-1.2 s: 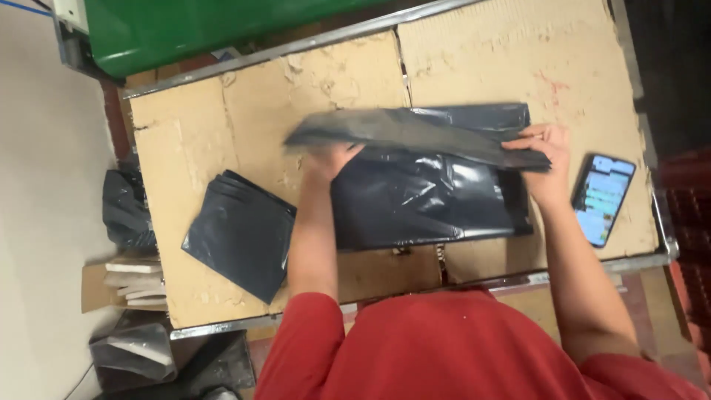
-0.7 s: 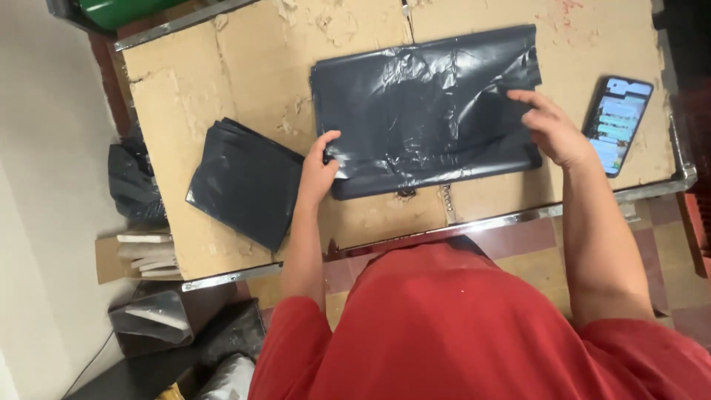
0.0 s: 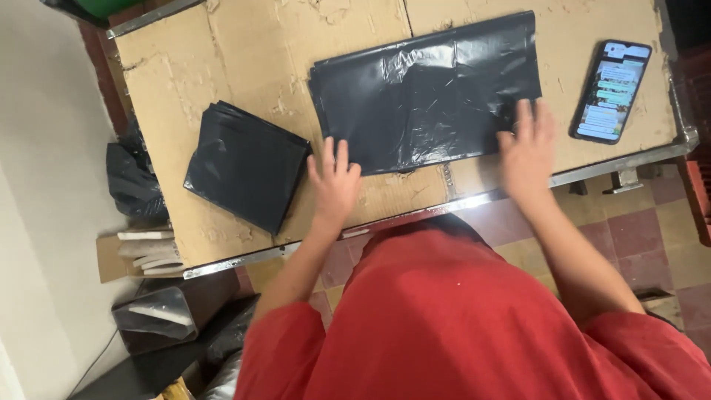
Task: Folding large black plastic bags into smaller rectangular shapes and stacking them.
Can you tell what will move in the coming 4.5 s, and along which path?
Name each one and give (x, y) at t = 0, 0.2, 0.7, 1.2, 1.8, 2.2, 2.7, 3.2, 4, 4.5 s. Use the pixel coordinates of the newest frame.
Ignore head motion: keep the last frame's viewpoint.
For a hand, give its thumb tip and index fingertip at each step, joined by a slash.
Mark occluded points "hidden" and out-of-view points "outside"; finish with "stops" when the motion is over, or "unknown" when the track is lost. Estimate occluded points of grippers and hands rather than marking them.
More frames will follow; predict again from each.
black plastic bag: (427, 96) (432, 93) (467, 113) (492, 97) (263, 139) (231, 167) hidden hidden hidden hidden
stack of folded black plastic bags: (246, 166) (246, 166) (246, 166) (246, 166) (246, 166) (246, 170) (247, 177) (629, 151) outside outside
left hand: (360, 177)/(354, 170) (381, 186)/(381, 185) (435, 54)/(435, 99) (447, 75)/(432, 62) (202, 150)/(186, 142) (180, 154)/(176, 158) (218, 156)/(208, 145) (641, 125)/(671, 6) outside outside
right hand: (497, 140)/(497, 127) (427, 178)/(413, 131) (478, 176)/(467, 171) (512, 144)/(497, 148) (321, 163)/(325, 141) (268, 181)/(274, 173) (251, 181)/(271, 122) (682, 192)/outside outside outside

